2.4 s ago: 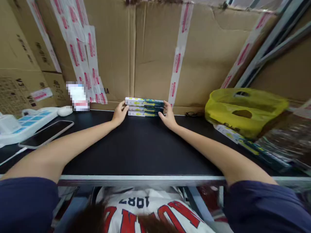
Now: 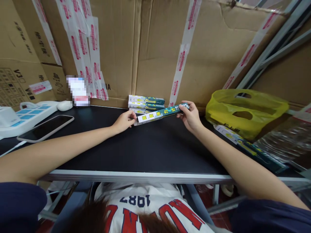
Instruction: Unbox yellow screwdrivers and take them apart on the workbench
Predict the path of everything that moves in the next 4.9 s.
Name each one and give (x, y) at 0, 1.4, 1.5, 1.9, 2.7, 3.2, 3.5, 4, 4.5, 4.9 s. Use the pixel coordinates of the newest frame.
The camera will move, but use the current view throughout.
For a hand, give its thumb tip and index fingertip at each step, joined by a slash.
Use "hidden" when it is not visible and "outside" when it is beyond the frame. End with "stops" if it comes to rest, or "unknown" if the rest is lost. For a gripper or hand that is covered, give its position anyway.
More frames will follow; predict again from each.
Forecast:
long white and green product box: (162, 113) (165, 115) (165, 114) (165, 113) (159, 117) (173, 117) (173, 125) (168, 129) (191, 121) (188, 117)
left hand: (136, 121)/(135, 119) (140, 127)/(142, 126) (140, 126)/(141, 126) (141, 123)/(140, 118) (135, 125)/(136, 123) (132, 124)/(133, 124) (131, 124)/(135, 119) (142, 128)/(144, 126) (139, 127)/(139, 124) (140, 127)/(141, 125)
right hand: (179, 105)/(183, 103) (184, 101)/(187, 104) (185, 101)/(188, 104) (186, 100)/(188, 104) (178, 105)/(181, 107) (186, 105)/(190, 108) (181, 119)/(184, 120) (165, 132)/(161, 128) (189, 123)/(187, 117) (189, 119)/(188, 115)

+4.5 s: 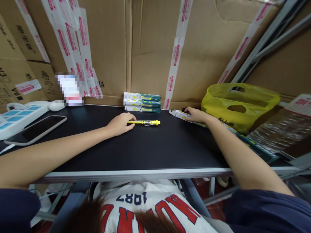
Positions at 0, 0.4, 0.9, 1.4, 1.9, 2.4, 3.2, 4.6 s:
long white and green product box: (187, 117) (184, 113) (182, 112) (191, 116) stops
left hand: (135, 124)/(135, 122) (136, 125)/(137, 122) (136, 123)/(137, 122) (136, 121)/(137, 118) (135, 119)/(137, 118) (143, 137)/(148, 116) (141, 125)/(144, 120) (138, 127)/(141, 124)
right hand: (185, 119)/(184, 113) (185, 115)/(184, 111) (181, 113)/(184, 109) (159, 114)/(159, 124) (162, 113)/(165, 121) (155, 116)/(162, 128) (155, 118)/(159, 127) (153, 124)/(155, 130)

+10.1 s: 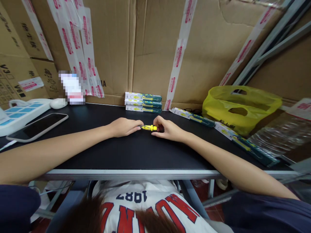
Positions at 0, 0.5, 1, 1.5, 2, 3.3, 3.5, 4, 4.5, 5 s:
right hand: (153, 135)/(156, 128) (154, 130)/(155, 130) (153, 133)/(155, 127) (154, 131)/(156, 130) (155, 133)/(155, 128) (154, 126)/(156, 128) (153, 130)/(155, 129) (153, 133)/(155, 127) (154, 128)/(155, 130) (156, 130)/(157, 128)

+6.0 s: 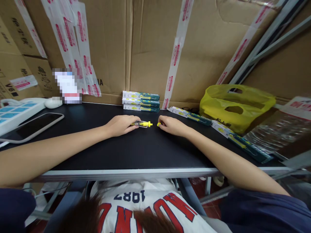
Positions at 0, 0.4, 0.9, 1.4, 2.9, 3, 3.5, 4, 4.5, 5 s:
yellow and clear screwdriver-like tool with hook: (137, 124) (131, 122) (133, 122) (133, 123) (135, 129) (135, 129) (134, 131) (114, 130) stops
yellow flanged end plug: (147, 124) (144, 122) (148, 117) (147, 118) (146, 127) (146, 128) (145, 130) (152, 146) (183, 162) (170, 154)
metal wire loop: (143, 127) (140, 127) (146, 124) (147, 125) (149, 133) (149, 135) (148, 137) (150, 125) (149, 127) (148, 129)
left hand: (137, 126)/(140, 122) (134, 124)/(137, 121) (138, 125)/(146, 117) (136, 124)/(146, 116) (143, 132)/(139, 128) (143, 133)/(138, 129) (141, 133)/(139, 130) (152, 149)/(149, 141) (148, 136)/(145, 131) (179, 164)/(184, 163)
right hand: (160, 126)/(160, 125) (152, 120)/(155, 129) (144, 127)/(142, 125) (148, 129)/(147, 129) (149, 128)/(143, 128) (148, 129)/(143, 129) (148, 131)/(143, 131) (151, 124)/(143, 123) stops

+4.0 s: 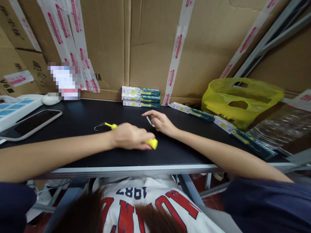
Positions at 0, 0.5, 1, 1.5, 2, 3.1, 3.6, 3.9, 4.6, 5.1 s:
yellow and clear screwdriver-like tool with hook: (113, 126) (113, 126) (113, 126) (113, 126) (113, 126) (113, 126) (127, 126) (131, 126) (134, 120) (137, 122)
yellow flanged end plug: (152, 143) (184, 158) (171, 151) (157, 142) (151, 125) (142, 125) (166, 111) (165, 113) stops
metal wire loop: (150, 121) (149, 123) (148, 126) (168, 113) (164, 115) (124, 112) (124, 112) (124, 112) (124, 112) hidden
left hand: (152, 146)/(149, 137) (148, 132)/(145, 127) (180, 161)/(185, 159) (157, 145)/(165, 143) (150, 128)/(155, 122) (144, 128)/(140, 123) (133, 129)/(134, 126) (137, 129)/(139, 126) (133, 123)/(127, 113) (133, 123)/(134, 120)
right hand: (151, 120)/(142, 119) (150, 120)/(145, 120) (149, 121)/(144, 121) (168, 109)/(167, 109) (162, 110)/(162, 109) (142, 132)/(144, 126) (165, 113)/(166, 111) (162, 110)/(166, 108) (151, 126)/(153, 123) (150, 127)/(150, 123)

